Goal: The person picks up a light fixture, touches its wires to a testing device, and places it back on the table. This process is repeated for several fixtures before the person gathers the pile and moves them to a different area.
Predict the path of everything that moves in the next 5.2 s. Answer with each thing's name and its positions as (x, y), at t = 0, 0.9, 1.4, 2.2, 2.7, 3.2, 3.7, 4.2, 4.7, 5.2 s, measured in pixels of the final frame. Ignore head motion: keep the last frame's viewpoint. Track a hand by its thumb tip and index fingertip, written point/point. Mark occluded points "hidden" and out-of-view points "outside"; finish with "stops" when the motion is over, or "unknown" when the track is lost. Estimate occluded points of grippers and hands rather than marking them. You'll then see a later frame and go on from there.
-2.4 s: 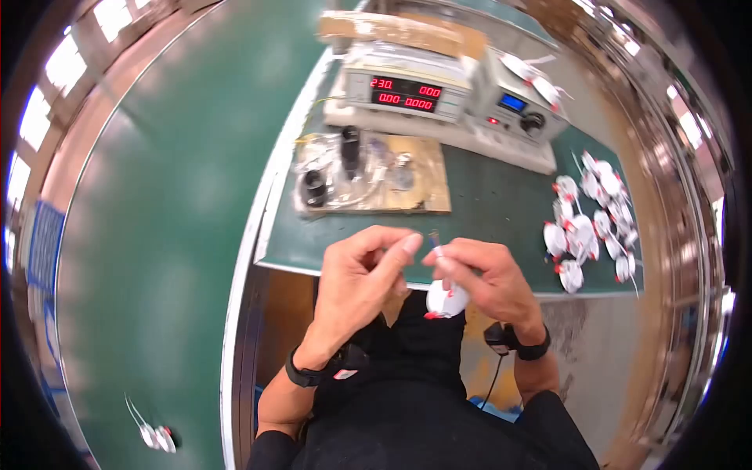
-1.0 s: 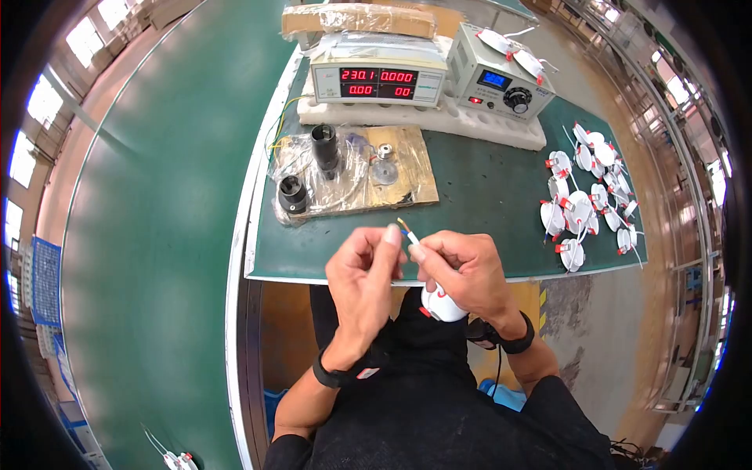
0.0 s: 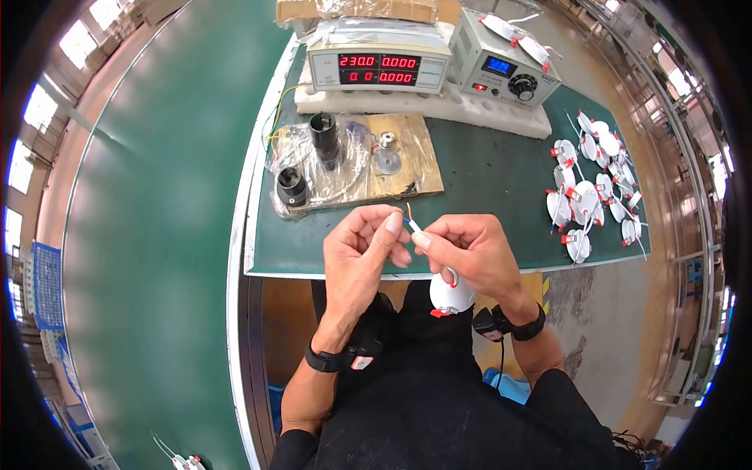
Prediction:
white round downlight with red clips: (451, 294) (434, 260) (430, 226) (429, 217) (430, 216) (427, 216) (427, 218) (427, 216) (259, 300) hidden
left hand: (394, 219)/(402, 220) (436, 264)/(448, 231) (434, 230)/(441, 201) (435, 217)/(440, 187) (440, 214)/(443, 191) (435, 210)/(441, 189) (433, 212)/(441, 193) (422, 197)/(442, 194) (247, 279)/(251, 274) unknown
right hand: (424, 240)/(419, 250) (399, 184)/(399, 202) (397, 168)/(408, 182) (398, 160)/(404, 172) (398, 160)/(402, 171) (395, 160)/(400, 171) (394, 161)/(399, 172) (393, 161)/(399, 172) (502, 177)/(504, 183) unknown

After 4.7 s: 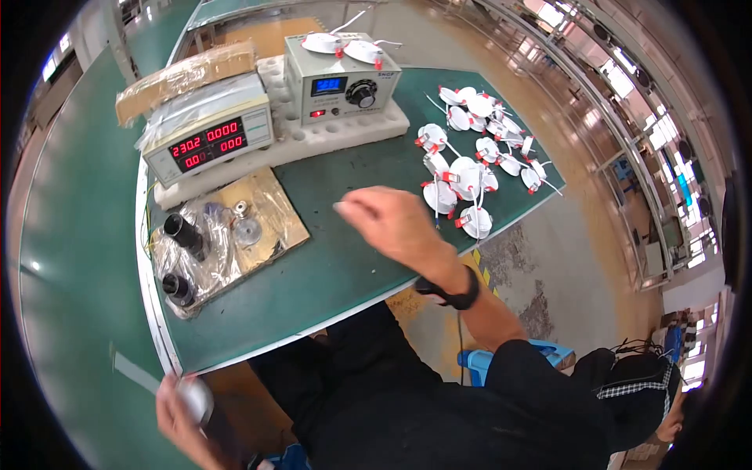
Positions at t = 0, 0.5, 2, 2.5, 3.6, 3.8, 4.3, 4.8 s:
white round downlight with red clips: (465, 176) (465, 176) (348, 318) (329, 293) (358, 317) (364, 317) (350, 308) (363, 312)

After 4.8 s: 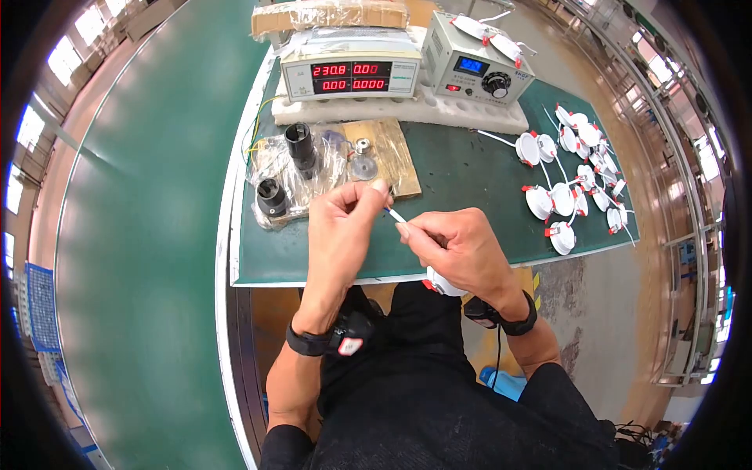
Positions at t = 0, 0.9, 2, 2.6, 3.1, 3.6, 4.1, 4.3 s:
white round downlight with red clips: (447, 280) (411, 251) (413, 219) stops
left hand: (384, 188)/(384, 208) (417, 254)/(422, 226) (422, 219)/(425, 195) (418, 218)/(420, 193) (423, 214)/(422, 193) stops
right hand: (407, 231)/(412, 240) (380, 182)/(383, 198) (379, 167)/(395, 180) (375, 163)/(391, 175) stops

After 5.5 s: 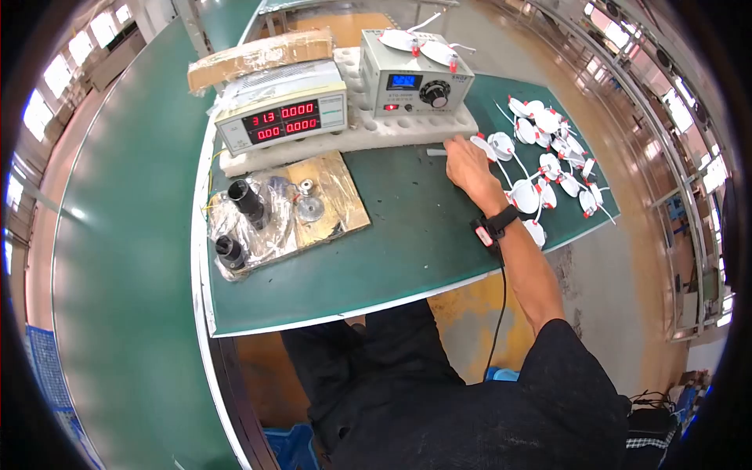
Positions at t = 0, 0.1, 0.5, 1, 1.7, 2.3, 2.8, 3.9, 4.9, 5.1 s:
white round downlight with red clips: (483, 149) (482, 154) (477, 177) (358, 338) (368, 326) (374, 325) (367, 321) (345, 258) (349, 253) (352, 252)

